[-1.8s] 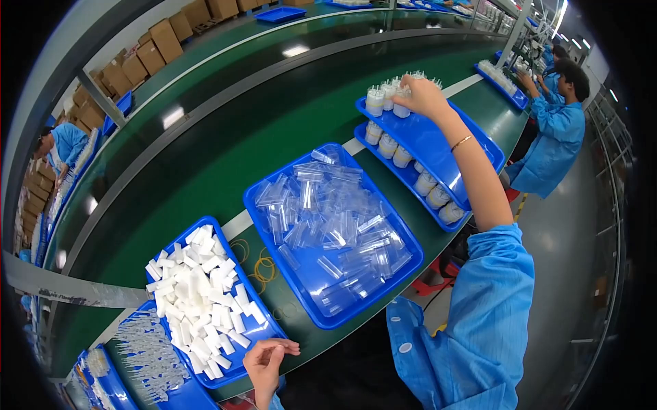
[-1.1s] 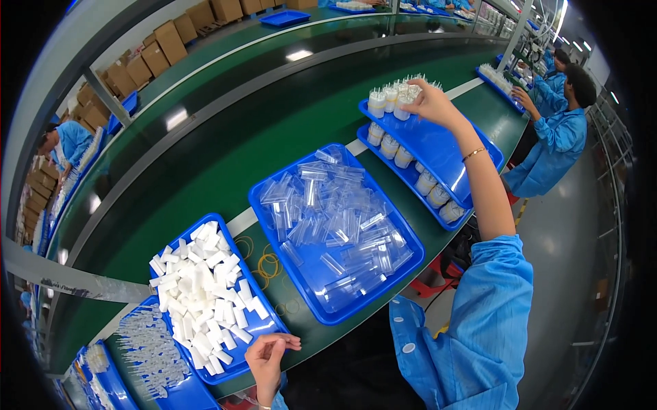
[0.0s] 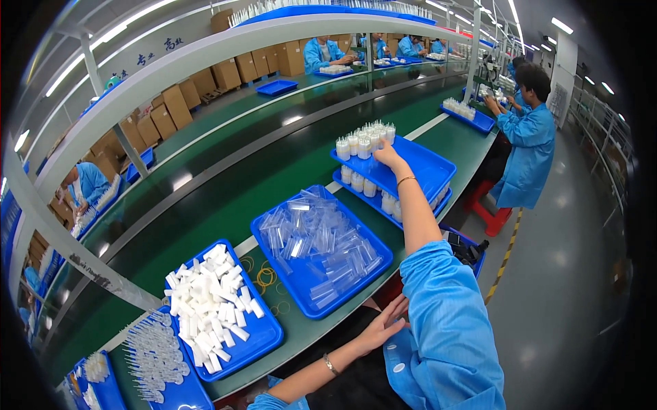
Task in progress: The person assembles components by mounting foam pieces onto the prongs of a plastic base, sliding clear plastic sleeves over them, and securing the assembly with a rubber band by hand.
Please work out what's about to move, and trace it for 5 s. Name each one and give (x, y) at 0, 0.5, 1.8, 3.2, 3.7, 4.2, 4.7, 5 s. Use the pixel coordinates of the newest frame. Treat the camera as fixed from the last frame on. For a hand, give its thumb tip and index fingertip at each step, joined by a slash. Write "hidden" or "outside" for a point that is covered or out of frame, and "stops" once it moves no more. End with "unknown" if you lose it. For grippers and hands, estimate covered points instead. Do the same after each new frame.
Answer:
white plastic base with prongs: hidden hidden hidden (181, 373) (186, 375) (189, 377) (227, 346) (235, 343)
left hand: (406, 321)/(404, 294) (410, 303)/(415, 288) unknown
right hand: (374, 153)/(381, 139) (389, 147)/(400, 142) unknown

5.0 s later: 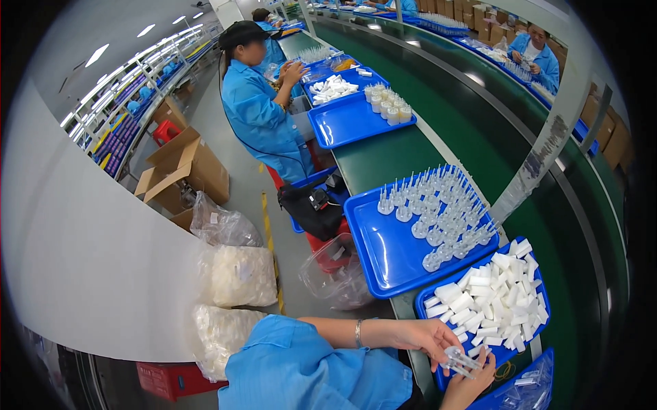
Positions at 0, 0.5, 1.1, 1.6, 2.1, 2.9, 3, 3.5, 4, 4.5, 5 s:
white plastic base with prongs: (457, 360) (465, 360) (468, 360) (461, 364) (455, 354) (460, 352) (460, 352) (456, 354) (460, 358) (462, 335) (455, 350)
white foam piece: hidden hidden hidden (480, 382) (472, 385) (474, 386) (473, 385) (471, 381) (455, 373) (460, 347) (450, 364)
white foam piece: hidden hidden hidden hidden (474, 372) (474, 372) (474, 372) (474, 372) (474, 372) (474, 372) (456, 370)
left hand: (444, 364)/(464, 356) (455, 361)/(474, 351) (458, 360)/(477, 351) (456, 362)/(471, 359) (448, 355)/(463, 341) (453, 358)/(462, 336) (453, 358)/(462, 336) (439, 372)/(461, 343) (441, 383)/(460, 349) (453, 342)/(462, 321) (447, 350)/(456, 344)
right hand: (467, 363)/(485, 352) (475, 364)/(493, 350) (478, 364)/(491, 355) (484, 386)/(486, 383) (472, 389)/(477, 381) (483, 390)/(484, 381) (482, 389)/(485, 380) (474, 386)/(479, 379) (457, 385)/(467, 378) (452, 376)/(470, 372) (438, 390)/(450, 381)

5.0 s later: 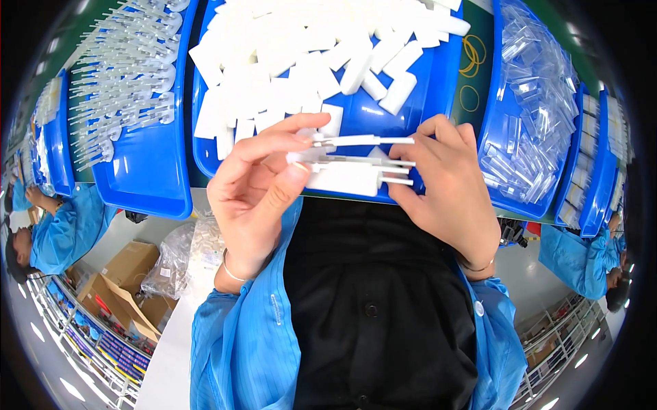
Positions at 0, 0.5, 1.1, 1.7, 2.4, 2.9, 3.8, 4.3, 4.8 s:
white plastic base with prongs: (313, 156) (314, 178) (300, 170) (300, 176) (311, 182) (319, 183) (266, 163) (282, 166) (303, 180)
white foam piece: (344, 178) (340, 198) (338, 180) (341, 184) (350, 188) hidden hidden hidden hidden
white foam piece: (380, 157) (371, 159) (445, 163) (429, 161) (402, 169) (383, 183) (295, 181) (315, 183) (345, 193)
white foam piece: hidden hidden hidden hidden hidden hidden hidden (438, 153) (448, 166)
left hand: (306, 169)/(304, 142) (311, 193)/(312, 162) (310, 202)/(284, 134) (313, 220)/(290, 146) (329, 223)/(301, 154) (337, 222)/(313, 155) (272, 195)/(260, 134) (282, 191)/(272, 147) (318, 216)/(298, 150)
right hand: (405, 182)/(404, 158) (389, 173)/(391, 158) (462, 162)/(456, 139) (454, 164)/(450, 138) (422, 170)/(425, 147) (408, 177)/(407, 156) (390, 123)/(373, 104) (425, 159)/(426, 125) (478, 159)/(466, 145)

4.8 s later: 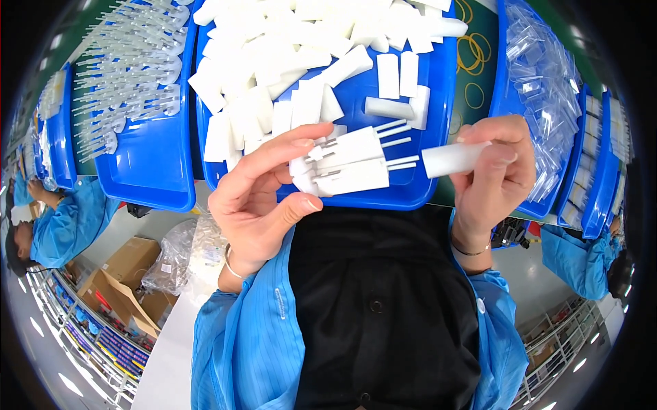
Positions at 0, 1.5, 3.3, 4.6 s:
white plastic base with prongs: (309, 170) (246, 163) (319, 172) (266, 159)
white foam piece: (454, 159) (290, 157) hidden hidden
white foam piece: hidden hidden (373, 176) (313, 162)
left hand: (324, 207)/(305, 141) (261, 198)/(240, 131) (347, 210)/(319, 135) (273, 187)/(256, 126)
right hand: (483, 151)/(471, 138) (374, 159)/(377, 138) (417, 175)/(417, 152) (384, 130)/(369, 96)

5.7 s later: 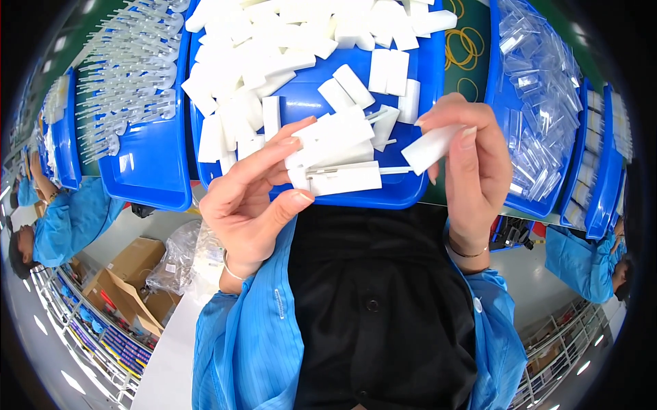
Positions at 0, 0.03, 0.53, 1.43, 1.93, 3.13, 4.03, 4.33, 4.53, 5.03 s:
white plastic base with prongs: (302, 167) (300, 166) (302, 168) (331, 179) (348, 174) (383, 166) stops
white foam piece: (431, 148) (430, 148) (403, 146) (376, 186) (402, 177) (414, 183) stops
clear plastic sleeve: hidden hidden hidden hidden hidden (509, 131) (503, 204) (504, 208) (506, 214) (483, 184)
left hand: (314, 198)/(286, 137) (315, 198)/(287, 136) (319, 194)/(291, 138) (343, 213)/(325, 157) (363, 207)/(345, 149) (386, 197)/(382, 142) (382, 198)/(386, 159) (380, 199)/(384, 161) (380, 196)/(384, 158) (383, 191)/(384, 147)
right hand: (461, 131)/(431, 118) (458, 131)/(428, 119) (440, 145)/(399, 115) (387, 189)/(387, 172) (426, 181)/(433, 154) (510, 133)/(514, 125) (548, 218)/(507, 184) (547, 222)/(506, 176) (527, 242)/(501, 205) (495, 194)/(500, 168)

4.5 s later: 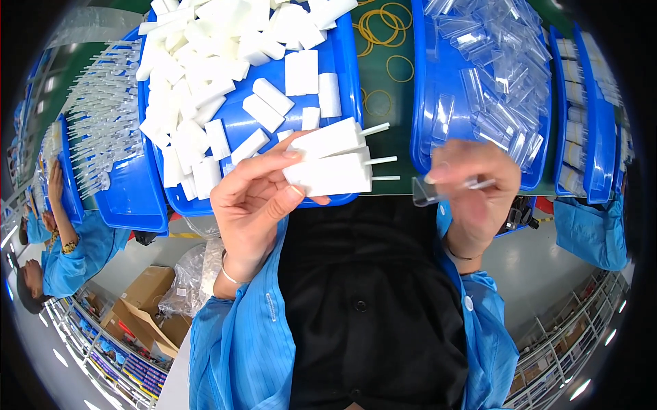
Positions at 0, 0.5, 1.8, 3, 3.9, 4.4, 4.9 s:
white plastic base with prongs: (293, 167) (292, 166) (272, 156) (291, 177) (288, 194) (293, 189) (289, 194)
clear plastic sleeve: (441, 189) (409, 160) (362, 173) (396, 159) (379, 206) (386, 195) (384, 214)
left hand: (302, 195)/(296, 158) (297, 189)/(293, 147) (325, 194)/(314, 168) (311, 212)/(295, 151) (310, 240)/(299, 203) (316, 231)/(308, 200) (301, 235)/(296, 200)
right hand: (474, 217)/(438, 179) (428, 168)/(429, 138) (366, 188)/(379, 163) (428, 150)/(404, 115) (397, 220)/(407, 168) (427, 200)/(434, 191) (412, 264)/(409, 213)

